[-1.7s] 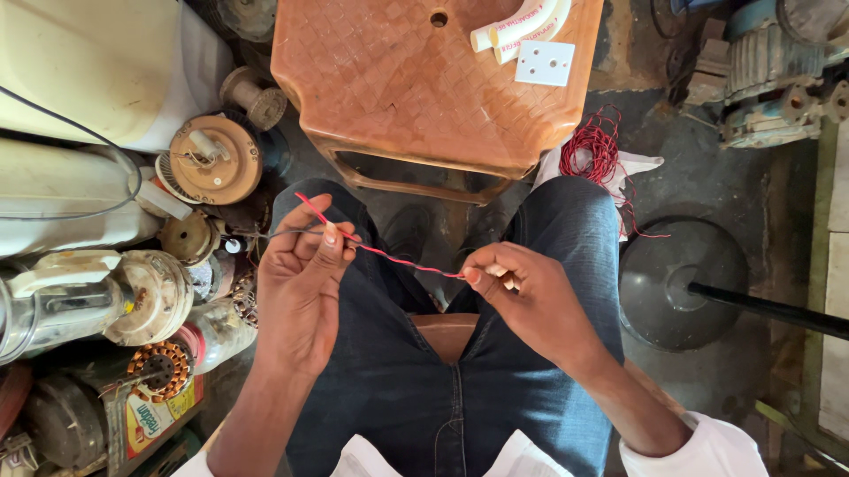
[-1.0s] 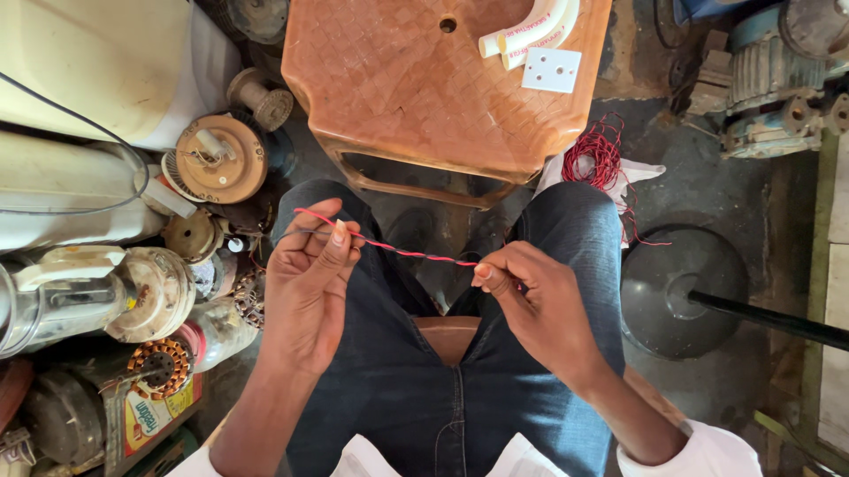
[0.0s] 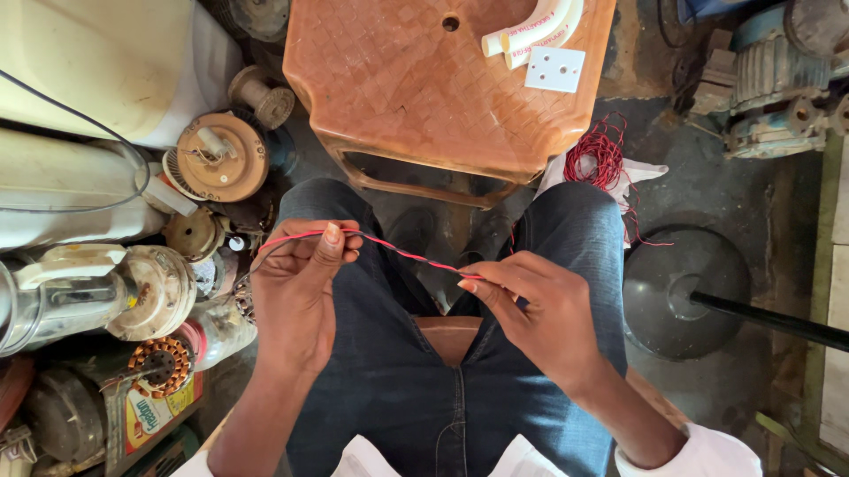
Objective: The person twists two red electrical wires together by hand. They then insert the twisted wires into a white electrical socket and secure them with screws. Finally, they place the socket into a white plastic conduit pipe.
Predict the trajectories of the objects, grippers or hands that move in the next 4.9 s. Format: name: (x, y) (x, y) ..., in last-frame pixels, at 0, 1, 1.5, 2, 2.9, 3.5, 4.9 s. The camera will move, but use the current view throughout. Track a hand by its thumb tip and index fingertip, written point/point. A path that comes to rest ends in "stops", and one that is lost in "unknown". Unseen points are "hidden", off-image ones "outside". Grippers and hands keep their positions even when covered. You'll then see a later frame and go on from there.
twisted red and black wire: (391, 246) (390, 262) (379, 277) (389, 275) (387, 261) (411, 279) (401, 294)
left hand: (333, 231)/(337, 229) (323, 232)/(332, 209) (340, 234)/(346, 227) (339, 228)/(354, 235) (333, 226)/(343, 212) (395, 252)/(407, 245) (366, 235)/(385, 230)
right hand: (467, 286)/(468, 268) (458, 287)/(455, 274) (456, 296)/(453, 282) (463, 302)/(458, 282) (467, 296)/(462, 277) (447, 300)/(448, 258) (448, 337)/(439, 332)

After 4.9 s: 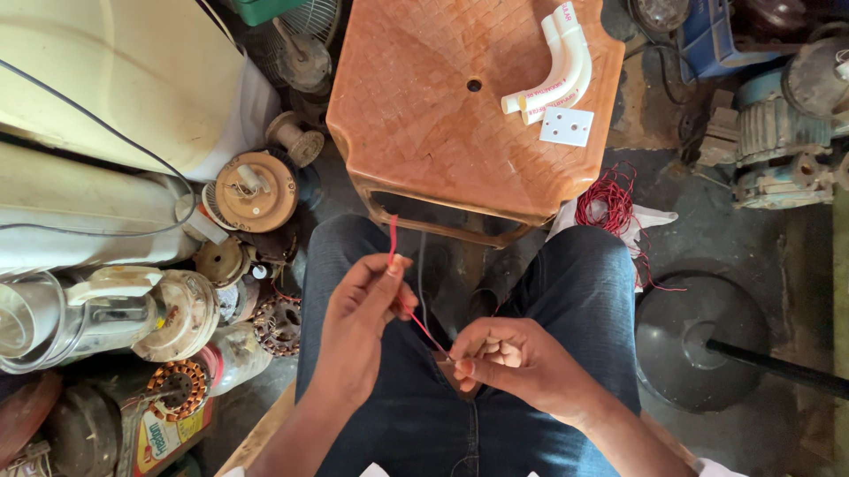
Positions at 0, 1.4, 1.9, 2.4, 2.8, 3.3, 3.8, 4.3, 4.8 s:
twisted red and black wire: (422, 326) (443, 297) (456, 302) (467, 309) (447, 304) (449, 307) (449, 319) stops
left hand: (392, 270)/(408, 266) (449, 306)/(453, 319) (451, 311)/(467, 306) (453, 311)/(468, 303) (454, 312)/(448, 310) (456, 326)/(464, 304) (441, 306)/(459, 315) (447, 310)/(453, 300) (449, 307)/(445, 299)
right hand: (465, 368)/(456, 364) (479, 333)/(463, 316) (478, 327)/(459, 314) (475, 334)/(463, 325) (474, 341)/(460, 327) (483, 339)/(468, 323) (474, 334)/(461, 321) (473, 345)/(458, 337) (470, 342)/(458, 325)

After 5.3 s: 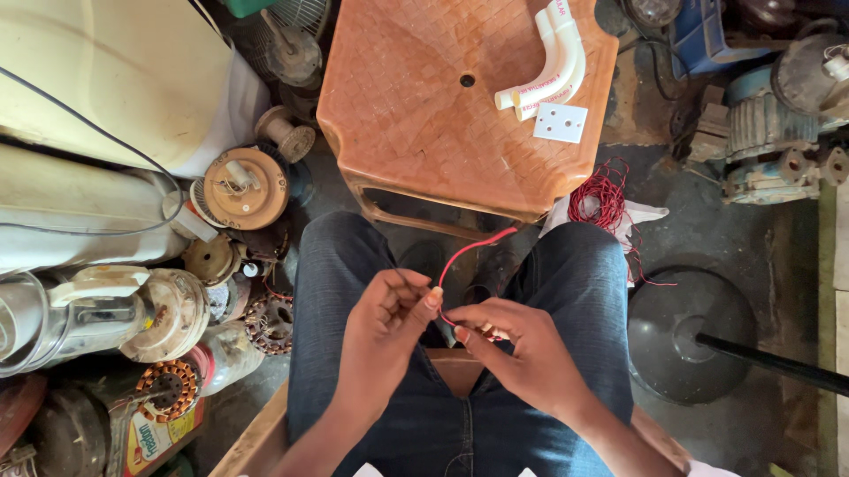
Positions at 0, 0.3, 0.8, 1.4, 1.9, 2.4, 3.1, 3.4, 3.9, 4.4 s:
left hand: (435, 297)/(430, 285) (429, 298)/(438, 280) (431, 304)/(434, 303) (456, 321)/(454, 318) (442, 302)/(441, 280) (441, 303)/(439, 286) (434, 301)/(420, 264) (434, 304)/(417, 256) (436, 305)/(440, 286) (437, 304)/(449, 289)
right hand: (464, 336)/(451, 315) (472, 325)/(455, 309) (463, 332)/(454, 305) (466, 330)/(460, 317) (472, 330)/(463, 312) (464, 340)/(449, 326) (484, 317)/(468, 300) (485, 316)/(468, 304) (465, 322)/(462, 306) (475, 316)/(465, 305)

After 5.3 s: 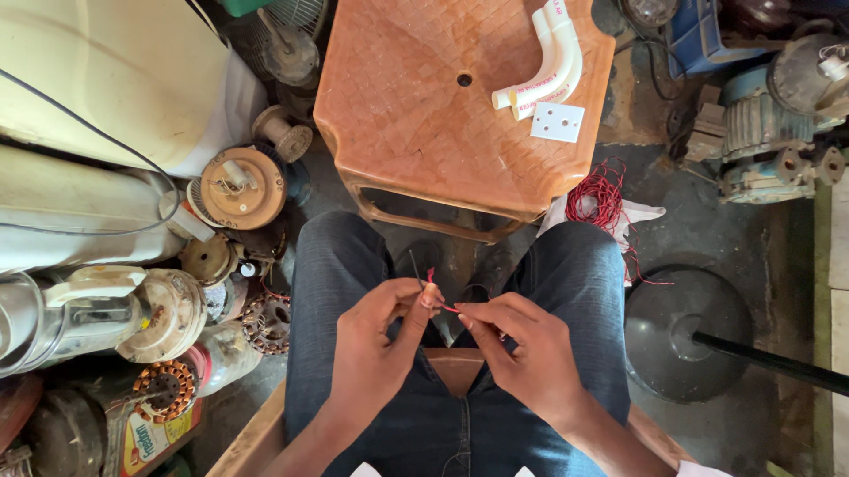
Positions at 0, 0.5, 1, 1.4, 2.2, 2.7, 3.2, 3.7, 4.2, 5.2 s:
twisted red and black wire: (446, 307) (448, 303) (440, 311) (440, 309) (446, 297) (446, 295) (444, 299) (438, 295) (440, 289) (422, 298)
left hand: (431, 302)/(430, 293) (418, 290)/(411, 284) (417, 295)/(415, 260) (417, 293)/(413, 253) (427, 300)/(416, 256) (420, 298)/(421, 273) (406, 287)/(423, 278) (392, 277)/(409, 277) (389, 273)/(406, 274) (363, 266)/(372, 249)
right hand: (467, 322)/(462, 305) (467, 322)/(460, 316) (470, 324)/(459, 329) (470, 318)/(455, 318) (484, 307)/(469, 311) (486, 306)/(475, 320) (486, 304)/(481, 337) (469, 326)/(462, 324) (480, 314)/(472, 314) (465, 329)/(460, 321)

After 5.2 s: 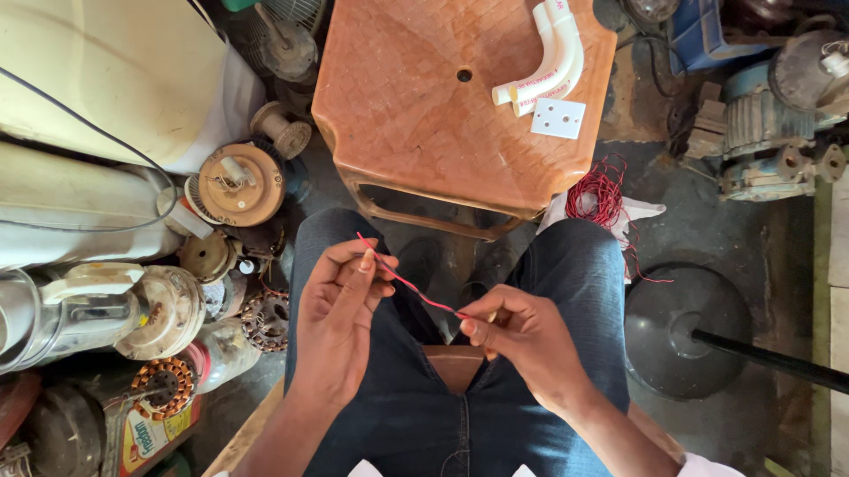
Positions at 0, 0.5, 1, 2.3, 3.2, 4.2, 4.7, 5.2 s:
twisted red and black wire: (422, 295) (425, 280) (427, 288) (435, 293) (395, 286) (416, 285) (416, 236) (528, 159)
left hand: (362, 263)/(372, 246) (364, 267)/(371, 266) (360, 263)/(368, 265) (388, 275)/(385, 270) (294, 238)/(282, 241) (309, 267)/(301, 264) outside (391, 229)/(382, 223)
right hand: (464, 327)/(460, 318) (484, 305)/(470, 296) (479, 316)/(454, 303) (486, 313)/(476, 286) (469, 317)/(472, 317) (492, 304)/(492, 303) (591, 250)/(597, 245) (619, 223)/(623, 203)

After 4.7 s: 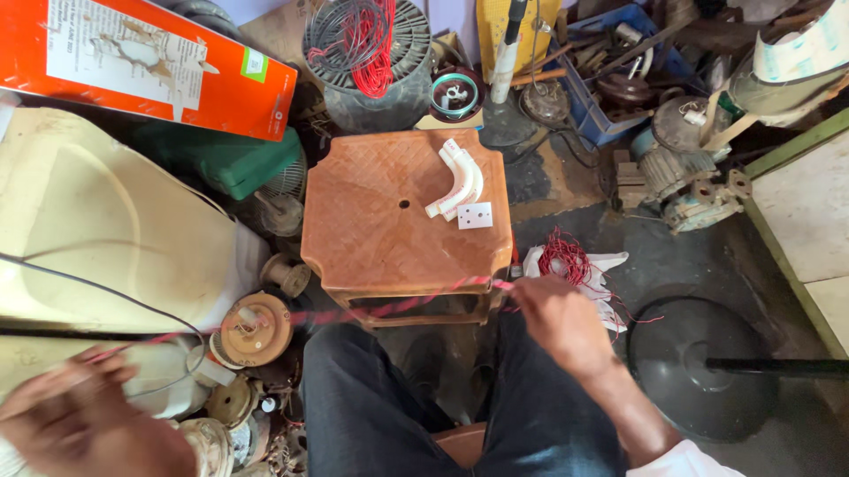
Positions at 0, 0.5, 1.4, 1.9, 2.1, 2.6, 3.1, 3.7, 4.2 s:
twisted red and black wire: (365, 311) (439, 240) (449, 246) (449, 303) (450, 354) (440, 349) stops
left hand: (73, 366)/(70, 374) (347, 311)/(339, 308) (354, 329)/(350, 317) (353, 347)/(346, 338) (401, 357)/(396, 345) (408, 345)/(415, 333) (426, 355)/(424, 344) (426, 348)/(425, 338) (417, 344)/(431, 340)
right hand: (519, 297)/(524, 292) (530, 270)/(532, 254) (564, 277)/(566, 267) (548, 298)/(559, 267) (481, 328)/(486, 299) (451, 361)/(453, 358) (448, 366)/(450, 368) (444, 372)/(449, 364) (444, 367)/(446, 358)

